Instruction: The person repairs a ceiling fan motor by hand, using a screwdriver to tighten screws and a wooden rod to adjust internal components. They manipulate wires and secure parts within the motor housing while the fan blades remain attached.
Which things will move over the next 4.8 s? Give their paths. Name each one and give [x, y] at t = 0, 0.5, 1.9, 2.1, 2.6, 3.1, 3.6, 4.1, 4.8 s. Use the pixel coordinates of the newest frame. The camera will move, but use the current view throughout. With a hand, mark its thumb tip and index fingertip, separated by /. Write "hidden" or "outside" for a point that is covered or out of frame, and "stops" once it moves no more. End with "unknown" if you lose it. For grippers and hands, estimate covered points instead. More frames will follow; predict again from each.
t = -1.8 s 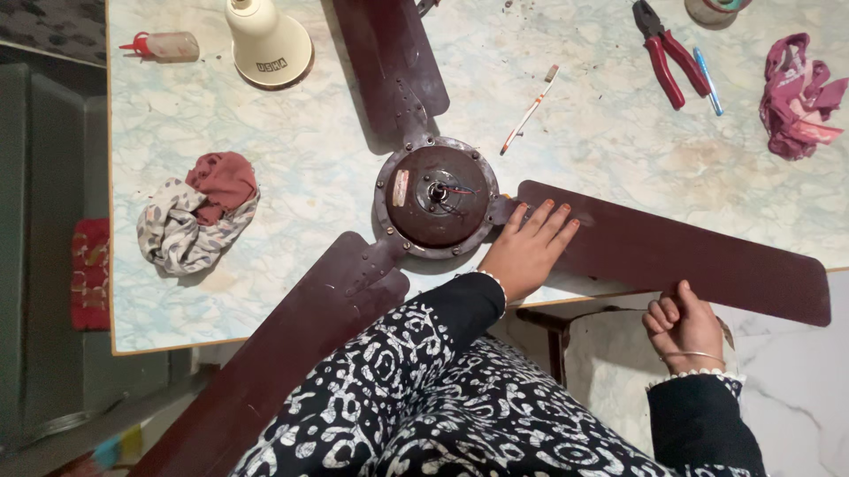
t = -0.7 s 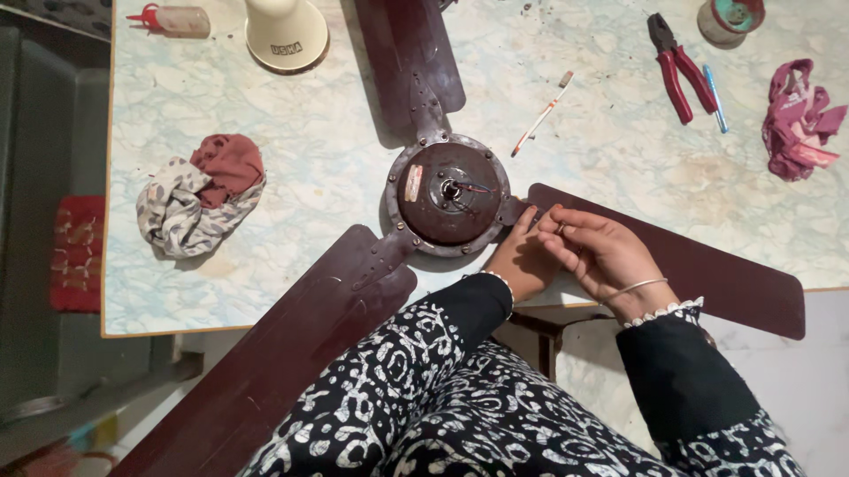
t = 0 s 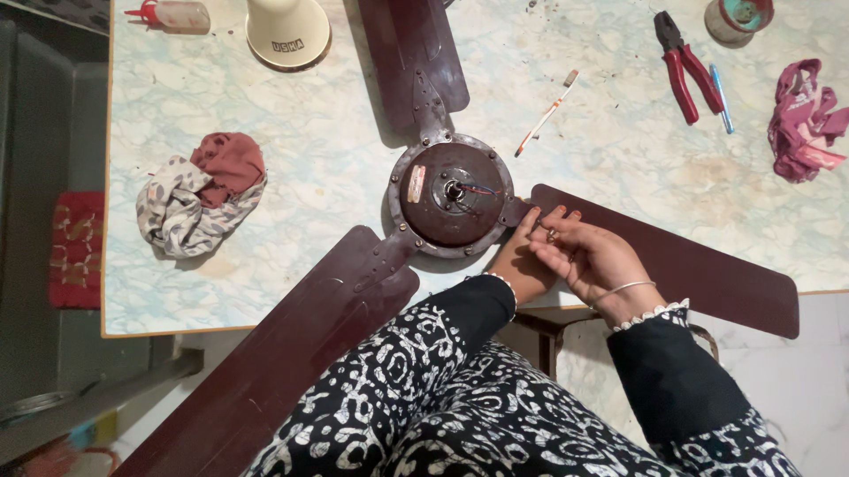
small metal screw: hidden hidden hidden hidden hidden [624, 240] [614, 260] [584, 265] [585, 259]
left hand: [563, 261]/[579, 234] [559, 263]/[577, 236] [563, 256]/[580, 224] [561, 255]/[581, 225] [568, 256]/[584, 224] [584, 265]/[587, 245] [582, 264]/[584, 260] [580, 266]/[581, 266] [586, 261]/[582, 254]
right hand: [567, 232]/[546, 225] [558, 238]/[542, 234] [585, 175]/[588, 179] [589, 168]/[593, 170] [616, 181]/[618, 185] [634, 240]/[616, 243] [624, 262]/[610, 267] [596, 265]/[584, 254] [594, 268]/[578, 258]

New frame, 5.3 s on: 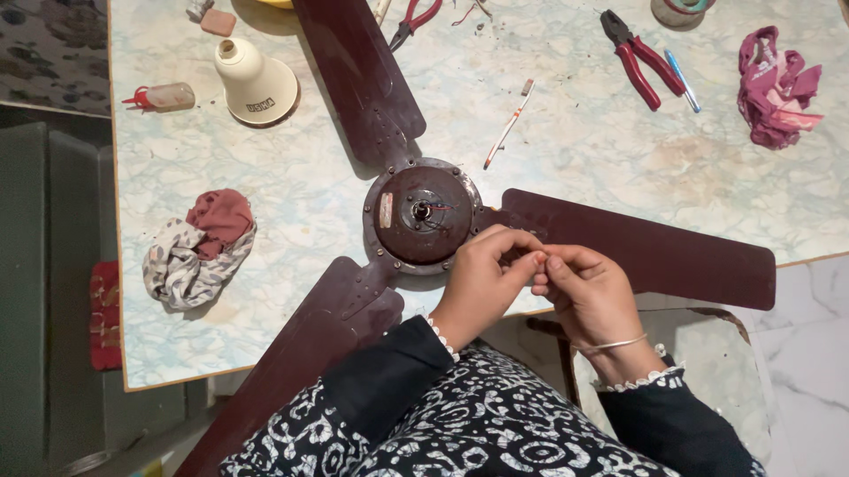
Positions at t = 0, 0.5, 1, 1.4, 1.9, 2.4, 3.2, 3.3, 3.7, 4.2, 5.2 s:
maroon fan blade: [638, 249] [638, 249] [638, 249] [634, 244] [630, 239] [638, 232] stops
small metal screw: [545, 254] [542, 271] [548, 251] [501, 218] [483, 220] hidden hidden hidden hidden [494, 212] [490, 219]
left hand: [538, 257]/[538, 247] [542, 275]/[551, 262] [499, 282]/[486, 278] [514, 249]/[518, 262] [516, 240]/[526, 242] [521, 239]/[532, 245] [524, 244]/[534, 259] [524, 244]/[534, 255] [523, 242]/[535, 256] [519, 244]/[533, 246] [522, 251]/[530, 242]
right hand: [554, 258]/[540, 253] [558, 270]/[536, 265] [555, 257]/[549, 257] [507, 220]/[509, 218] [488, 221]/[490, 212] [486, 222]/[493, 210] [487, 222]/[492, 215] [487, 220]/[492, 216] [485, 225]/[499, 224] [499, 210]/[504, 211] [491, 217]/[502, 227]

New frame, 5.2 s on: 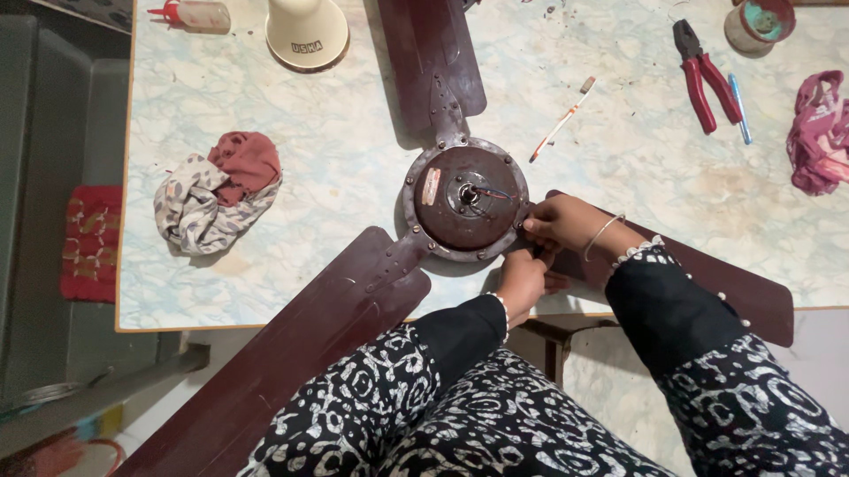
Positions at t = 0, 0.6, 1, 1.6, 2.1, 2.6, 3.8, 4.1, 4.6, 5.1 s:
maroon fan blade: [674, 266] [671, 265] [670, 265] [670, 265] [668, 268] [671, 265] [671, 264] [688, 260] [693, 259] [684, 259]
left hand: [545, 262]/[554, 255] [547, 254]/[553, 259] [548, 251]/[556, 265] [545, 257]/[554, 268] [544, 260]/[558, 261] [548, 258]/[565, 271] [557, 254]/[568, 262] [554, 248]/[569, 265] [556, 246]/[566, 257] [554, 249]/[562, 258]
right hand: [526, 224]/[532, 235] [521, 222]/[526, 232] [517, 226]/[524, 229] [522, 222]/[529, 234] [524, 226]/[530, 226] [527, 227]/[528, 219] [521, 225]/[530, 221] [526, 224]/[527, 216] [530, 228]/[522, 219] [524, 229]/[531, 225]

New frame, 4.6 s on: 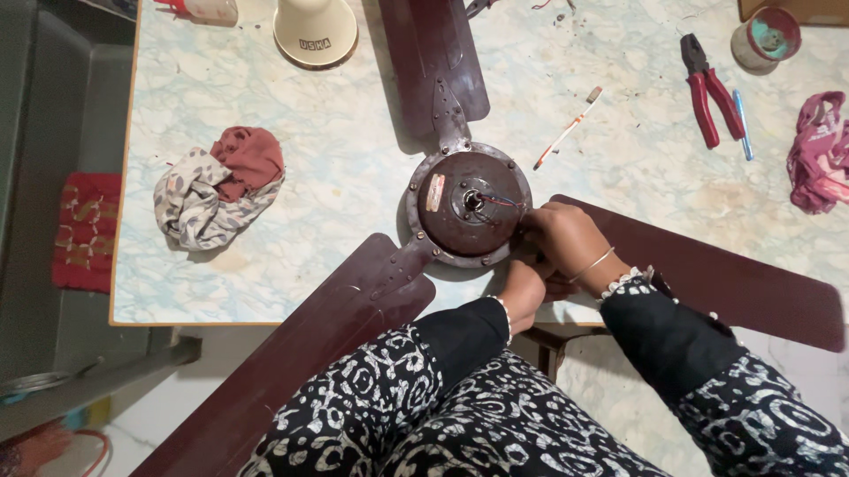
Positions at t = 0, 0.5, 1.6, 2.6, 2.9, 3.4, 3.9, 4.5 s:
maroon fan blade: [691, 272] [682, 270] [677, 270] stops

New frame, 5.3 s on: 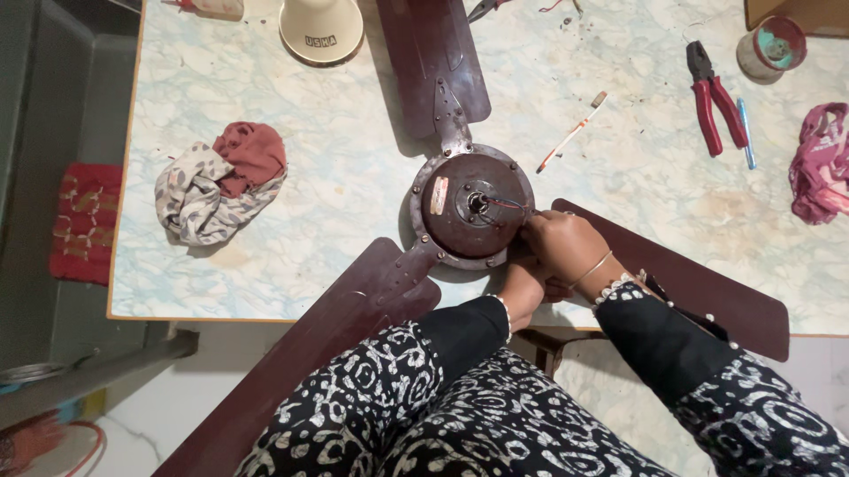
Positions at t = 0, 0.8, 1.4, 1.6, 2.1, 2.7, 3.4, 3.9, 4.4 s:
left hand: [557, 260]/[566, 275] [551, 262]/[560, 269] [552, 261]/[564, 269] [553, 260]/[565, 269] [551, 263]/[565, 269] [552, 267]/[564, 270] [549, 274]/[562, 271] stops
right hand: [527, 237]/[534, 233] [569, 227]/[564, 222] [548, 234]/[559, 227] [548, 235]/[557, 230] [546, 236]/[554, 233] [540, 235]/[549, 234] stops

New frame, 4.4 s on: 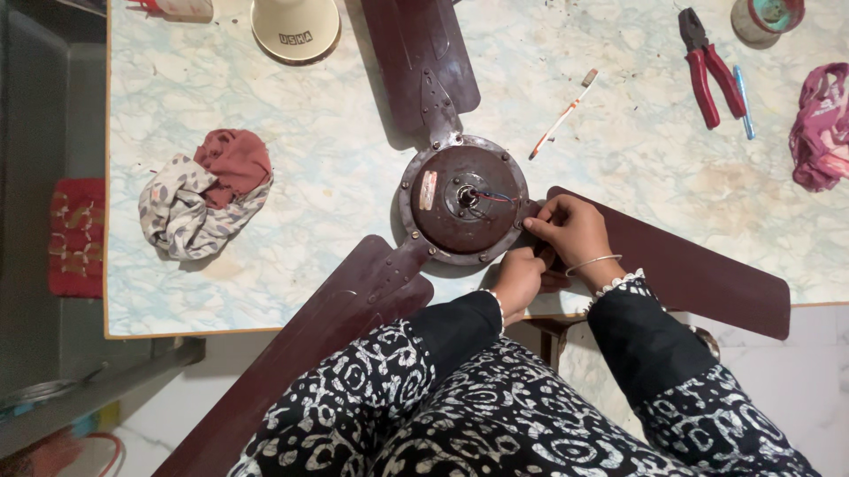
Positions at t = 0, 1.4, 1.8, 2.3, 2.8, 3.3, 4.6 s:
right hand: [527, 223]/[545, 224] [552, 219]/[552, 211] [546, 223]/[544, 214] [535, 226]/[534, 218] [531, 227]/[529, 218] [526, 227]/[521, 221] [517, 231]/[522, 221]

